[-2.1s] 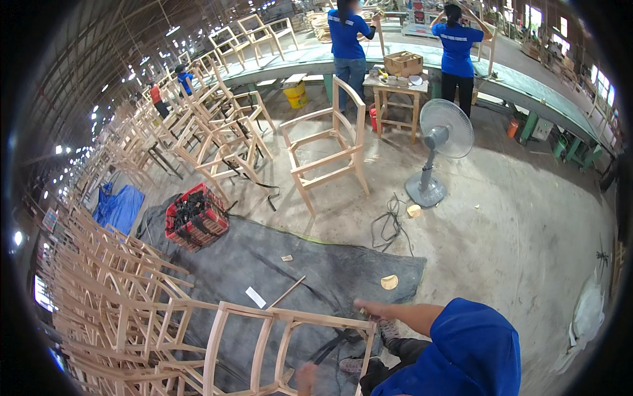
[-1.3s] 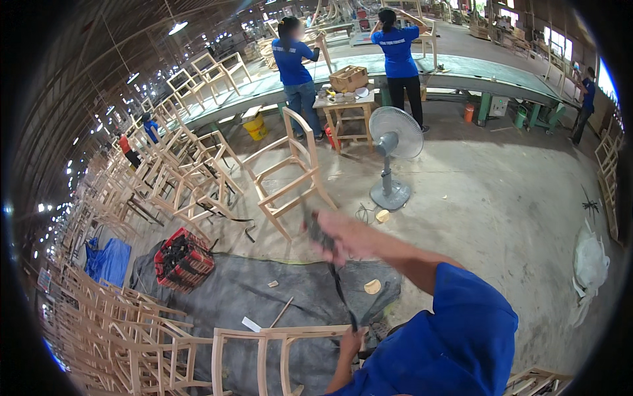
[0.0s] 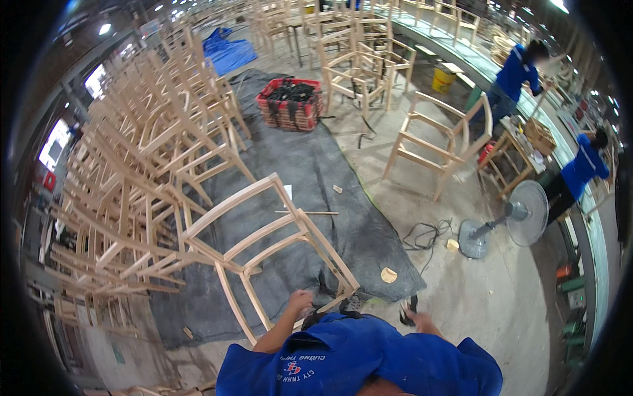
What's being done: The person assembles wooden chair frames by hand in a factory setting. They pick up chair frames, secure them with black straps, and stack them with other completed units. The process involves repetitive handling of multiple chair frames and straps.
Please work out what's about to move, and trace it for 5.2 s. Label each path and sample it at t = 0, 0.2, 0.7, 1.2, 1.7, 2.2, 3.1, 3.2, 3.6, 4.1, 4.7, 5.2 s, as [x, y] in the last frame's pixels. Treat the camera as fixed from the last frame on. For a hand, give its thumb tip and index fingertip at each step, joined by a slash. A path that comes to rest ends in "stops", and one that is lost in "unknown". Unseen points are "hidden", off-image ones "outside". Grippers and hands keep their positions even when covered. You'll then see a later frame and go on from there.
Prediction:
bare wooden chair frame: [275, 255] [275, 255] [275, 255] [275, 255] [247, 252] [245, 265] [198, 220] [202, 207] [186, 189] [186, 198] stops
black strap: [408, 313] [394, 277] [319, 120] hidden hidden hidden hidden hidden hidden hidden hidden hidden
left hand: [315, 288]/[315, 293] [279, 324]/[277, 331] [277, 331]/[281, 337] [212, 260]/[203, 256] [227, 215]/[220, 212] [211, 248]/[203, 239] [159, 208]/[152, 215] [165, 200]/[159, 204] [163, 209]/[153, 210] [230, 236]/[230, 250] [221, 246]/[226, 255] [218, 264]/[223, 266]
right hand: [404, 310]/[407, 315] [386, 335]/[389, 340] [351, 101]/[347, 89] [321, 281]/[323, 277] [359, 309]/[362, 311] [318, 269]/[328, 264] [242, 178]/[245, 174] [239, 165]/[241, 161] [258, 186]/[261, 189] [285, 188]/[287, 190] [274, 194]/[276, 196] [248, 208]/[252, 210]

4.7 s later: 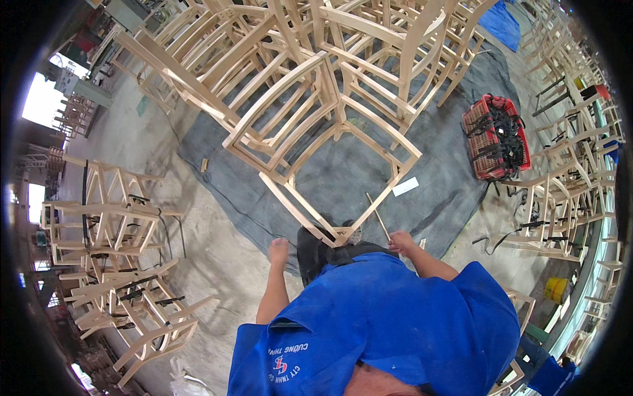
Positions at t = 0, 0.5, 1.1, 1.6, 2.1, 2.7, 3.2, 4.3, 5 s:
bare wooden chair frame: [318, 145] [318, 145] [310, 139] [312, 114] [314, 113] [303, 128] [303, 128] hidden hidden
left hand: [290, 232]/[286, 234] [271, 233]/[274, 237] [261, 121]/[257, 125] [264, 95]/[257, 92] [266, 92]/[254, 87] [228, 144]/[212, 133] [236, 253]/[236, 257] [174, 289]/[180, 289] [158, 343]/[166, 347]
right hand: [387, 234]/[385, 236] [355, 217]/[355, 220] [330, 239]/[330, 241] [343, 232]/[342, 232] [376, 196]/[374, 196] [354, 251]/[356, 252] [317, 205]/[326, 204] [208, 185]/[211, 186] [152, 277]/[154, 275]

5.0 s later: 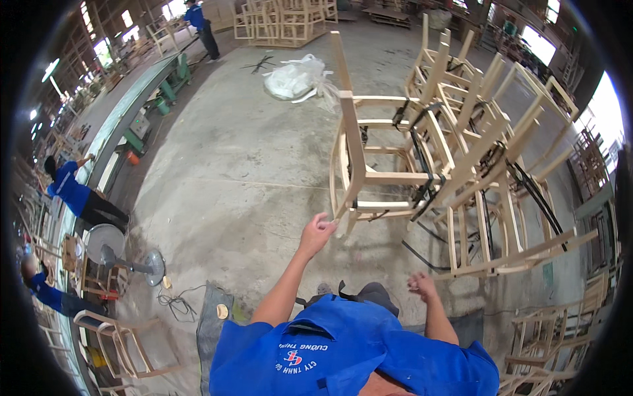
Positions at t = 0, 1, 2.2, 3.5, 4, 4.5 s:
wooden chair frame with black straps: [394, 148] [396, 147] [257, 241] [281, 288] [280, 285] [289, 295]
black ratchet strap with metal buckle: hidden [418, 180] [230, 293] [282, 310] [284, 305] [291, 311]
left hand: [336, 225]/[326, 216] [346, 148]/[342, 149] [163, 277]/[163, 279] [235, 319]/[239, 324] [268, 319]/[276, 320] [287, 318]/[291, 325]
right hand: [409, 273]/[408, 275] [461, 140]/[462, 144] [249, 160]/[255, 152] [228, 228]/[229, 222] [234, 233]/[235, 225] [241, 242]/[251, 233]

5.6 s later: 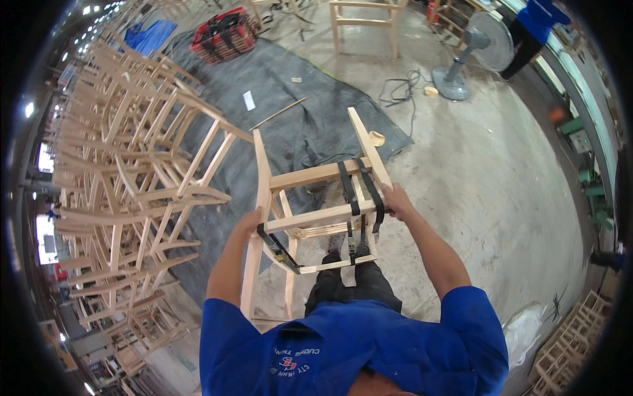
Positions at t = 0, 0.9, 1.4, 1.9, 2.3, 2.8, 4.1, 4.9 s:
wooden chair frame with black straps: [312, 223] [273, 210] [287, 171] [307, 102] [310, 66] [305, 58] [291, 77] [285, 81]
black ratchet strap with metal buckle: [280, 252] [246, 227] [254, 181] [277, 86] [289, 58] [284, 54] [280, 63] [276, 75]
left hand: [262, 204]/[262, 214] [221, 284]/[212, 282] [204, 206]/[190, 210] [226, 73]/[214, 61] [253, 32]/[247, 24] [257, 32]/[248, 24] [282, 61]/[275, 67] [261, 82]/[271, 80]
right hand: [383, 185]/[385, 188] [343, 148]/[345, 144] [363, 107]/[361, 105] [461, 232]/[464, 228] [462, 193]/[463, 194] [440, 86]/[439, 92] [324, 52]/[329, 50] [329, 54]/[332, 50]

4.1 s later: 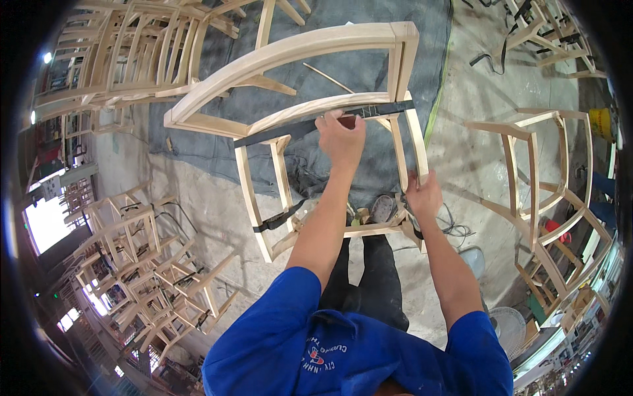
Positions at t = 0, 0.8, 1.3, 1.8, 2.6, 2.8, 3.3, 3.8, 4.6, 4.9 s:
wooden chair frame with black straps: [326, 158] [325, 149] [325, 149] [325, 141] [330, 138] stops
black ratchet strap with metal buckle: [351, 116] [328, 119] [321, 126] [335, 120] [326, 123] [320, 123] [334, 118] [332, 119] [336, 116] [336, 114]
left hand: [359, 117]/[339, 112] [300, 107]/[316, 118] [311, 125]/[322, 129] [310, 111]/[324, 116] [305, 112]/[314, 119] [302, 109]/[312, 115] [328, 119]/[325, 119] [333, 126]/[324, 120] [336, 125]/[325, 118] [334, 123]/[325, 114]
right hand: [414, 173]/[425, 174] [416, 177]/[426, 177] [419, 173]/[432, 175] [362, 123]/[366, 107] [337, 125]/[340, 116] [333, 126]/[336, 120] [346, 123]/[348, 117] [342, 124]/[344, 116] [348, 123]/[348, 111] [346, 123]/[349, 110]

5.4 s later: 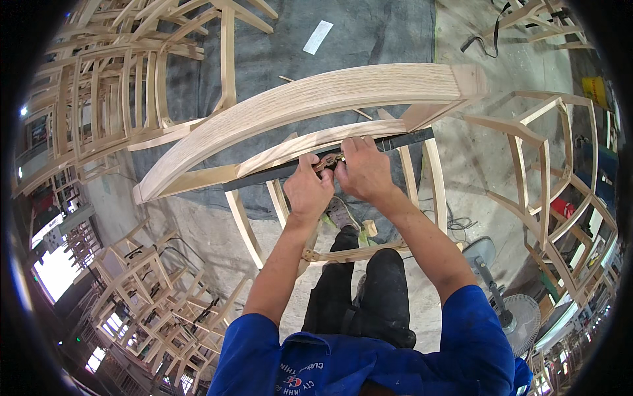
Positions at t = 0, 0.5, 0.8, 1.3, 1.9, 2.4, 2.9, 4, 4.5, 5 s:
thin wooden stick: [331, 99] [331, 99] [331, 99] [331, 99] [331, 99] [327, 205] [363, 350] [365, 262] [377, 253] [426, 268]
left hand: [325, 170]/[314, 158] [329, 177]/[320, 162] [319, 163]/[317, 154] [308, 165]/[310, 157] [313, 160]/[316, 151] [321, 160]/[319, 151] [326, 155]/[322, 147] [325, 165]/[321, 158] [322, 166]/[321, 159] [324, 174]/[320, 166]
right hand: [343, 165]/[348, 151] [349, 171]/[348, 156] [359, 206]/[361, 195] [376, 135]/[377, 129] [360, 146]/[361, 141] [323, 228]/[318, 217] [429, 256]/[409, 253] [351, 180]/[340, 188] [351, 180]/[348, 187] [404, 202]/[395, 209]

